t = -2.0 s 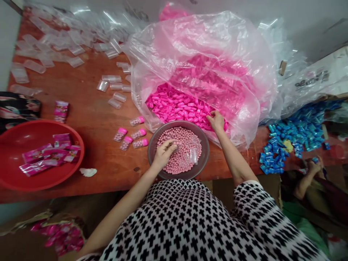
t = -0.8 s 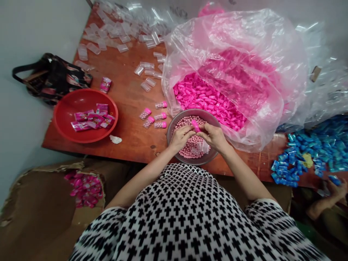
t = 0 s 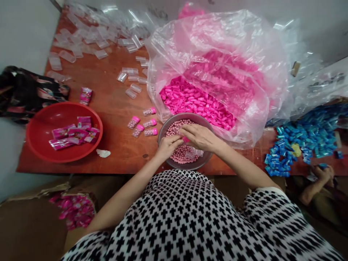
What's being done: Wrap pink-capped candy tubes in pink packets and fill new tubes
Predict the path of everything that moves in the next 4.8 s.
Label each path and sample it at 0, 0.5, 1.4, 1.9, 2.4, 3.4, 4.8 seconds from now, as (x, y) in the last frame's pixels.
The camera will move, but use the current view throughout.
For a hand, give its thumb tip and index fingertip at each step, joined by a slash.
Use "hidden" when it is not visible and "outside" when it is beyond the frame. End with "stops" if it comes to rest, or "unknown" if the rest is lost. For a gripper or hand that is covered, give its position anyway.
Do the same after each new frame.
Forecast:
clear candy tube: (180, 139) (177, 137) (143, 118) stops
pink tube cap: (185, 138) (180, 132) (150, 116) stops
clear candy tube: hidden hidden (182, 133) (182, 137) (179, 135) (191, 135) (178, 131)
pink tube cap: hidden hidden hidden hidden (216, 123) (197, 135) (183, 129)
left hand: (184, 140)/(185, 140) (180, 134)/(181, 132) (160, 131)/(158, 123) (185, 140)/(186, 137) (187, 134)/(187, 132) (192, 134)/(192, 132) (175, 133)/(176, 128)
right hand: (185, 141)/(177, 133) (178, 141)/(179, 126) (181, 135)/(181, 131) (185, 141)/(183, 137) (214, 123)/(213, 121) (198, 135)/(199, 132) (192, 138)/(190, 130)

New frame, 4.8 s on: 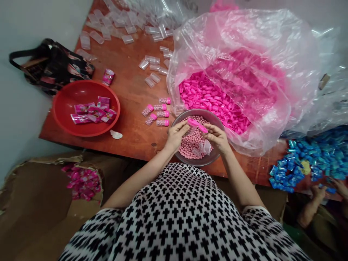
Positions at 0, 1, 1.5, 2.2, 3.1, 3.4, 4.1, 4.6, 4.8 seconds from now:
clear candy tube: (190, 125) (163, 116) (159, 113) stops
pink tube cap: (196, 124) (168, 113) stops
clear candy tube: hidden (192, 123) (192, 122) (195, 133) (195, 129) (203, 126) (196, 131) (191, 134) (190, 136)
pink tube cap: hidden hidden hidden hidden (234, 113) (223, 117) (201, 129) (195, 131) (193, 132)
left hand: (191, 126)/(191, 121) (166, 117)/(166, 111) (188, 124)/(190, 117) (197, 131)/(197, 127) (203, 124)/(203, 124) (210, 125)/(211, 123) (203, 135)/(204, 136) (195, 134)/(195, 132) (193, 134)/(193, 133)
right hand: (207, 133)/(205, 125) (191, 122)/(192, 119) (195, 122)/(196, 118) (202, 138)/(202, 137) (234, 111)/(234, 109) (225, 119)/(222, 113) (205, 137)/(200, 126) (193, 142)/(196, 124) (188, 141)/(194, 124)

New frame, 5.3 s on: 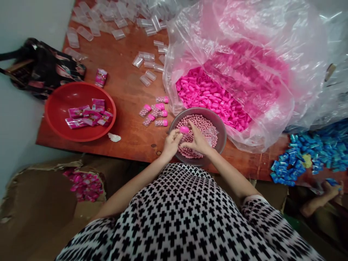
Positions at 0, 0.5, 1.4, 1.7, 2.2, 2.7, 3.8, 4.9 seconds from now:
clear candy tube: (181, 135) (159, 116) stops
pink tube cap: (184, 130) (166, 116) stops
clear candy tube: hidden (187, 127) (192, 129) (195, 128) (205, 126) (199, 131) (192, 129) (186, 132)
pink tube cap: hidden hidden hidden (230, 111) (211, 121) (205, 127) (195, 124) (187, 126)
left hand: (182, 133)/(182, 131) (181, 127)/(181, 118) (197, 131)/(196, 127) (200, 129)/(199, 126) (210, 126)/(208, 125) (201, 135)/(203, 130) (192, 130)/(191, 127) unknown
right hand: (182, 141)/(188, 122) (189, 126)/(189, 120) (232, 116)/(229, 114) (230, 111)/(231, 109) (211, 129)/(211, 127) (207, 135)/(205, 129) (190, 141)/(197, 118) (188, 136)/(188, 124)

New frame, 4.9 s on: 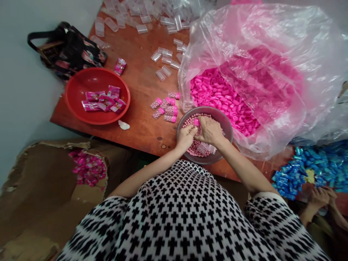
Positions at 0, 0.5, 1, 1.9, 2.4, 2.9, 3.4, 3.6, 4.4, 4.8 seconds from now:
clear candy tube: (195, 128) (188, 117) (166, 107) hidden hidden hidden hidden hidden hidden hidden
pink tube cap: (196, 123) (190, 110) (169, 102) hidden hidden hidden hidden hidden hidden hidden
clear candy tube: hidden hidden hidden (201, 140) (204, 138) (196, 129) (186, 117) (193, 130) (190, 131) (192, 126)
clear candy tube: hidden hidden hidden (214, 134) (212, 136) (206, 132) (206, 140) (206, 139) (213, 146) (213, 146)

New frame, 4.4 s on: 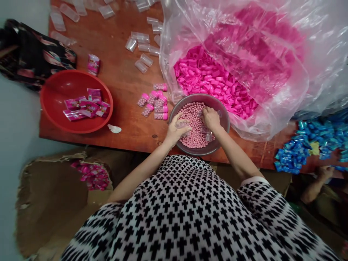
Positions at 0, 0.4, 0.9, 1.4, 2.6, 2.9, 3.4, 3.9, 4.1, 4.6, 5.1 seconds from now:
clear candy tube: (182, 123) (183, 119) (193, 126) (191, 132) hidden hidden hidden hidden hidden hidden hidden
clear candy tube: (203, 113) (202, 120) (206, 127) (198, 131) (185, 122) (189, 121) (188, 117) (182, 119) (176, 119) (184, 121) (192, 119)
left hand: (191, 127)/(183, 113) (192, 123)/(185, 107) (200, 132)/(199, 118) (194, 128)/(199, 121) (181, 116)/(183, 114) (181, 119)/(182, 113) (188, 121)/(188, 115) (185, 119)/(185, 115) (177, 117)/(176, 114) (189, 124)/(186, 119) (193, 120)/(192, 115)
right hand: (203, 116)/(202, 111) (203, 122)/(199, 118) (201, 131)/(200, 121) (197, 138)/(191, 124) (187, 126)/(184, 124) (185, 129)/(187, 113) (187, 126)/(191, 109) (198, 121)/(198, 114) (201, 118)/(199, 114) (212, 114)/(209, 110) (236, 101)/(232, 100)

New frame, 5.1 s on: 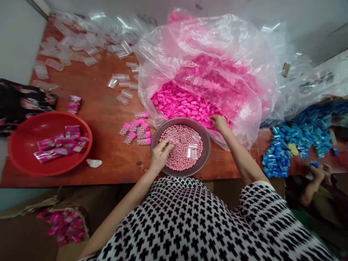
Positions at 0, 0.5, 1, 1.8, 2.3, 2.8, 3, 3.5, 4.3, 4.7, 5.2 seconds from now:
clear candy tube: (172, 143) (171, 137) (162, 128) (172, 125) (171, 131) (170, 133) (171, 133) (173, 135) (169, 136) (168, 138) (166, 140)
pink tube cap: hidden (185, 97) (184, 105) (180, 126) (179, 123) (174, 139) (178, 136) (173, 142) (171, 131) (170, 135) (168, 134)
left hand: (173, 144)/(172, 139) (172, 140)/(171, 135) (163, 130)/(163, 126) (172, 126)/(174, 123) (173, 135)/(174, 128) (170, 135)/(172, 129) (171, 135)/(173, 129) (172, 137)/(175, 131) (173, 140)/(176, 134) (173, 142)/(175, 145) (168, 140)/(169, 138)
right hand: (212, 118)/(209, 117) (184, 98)/(181, 98) unknown

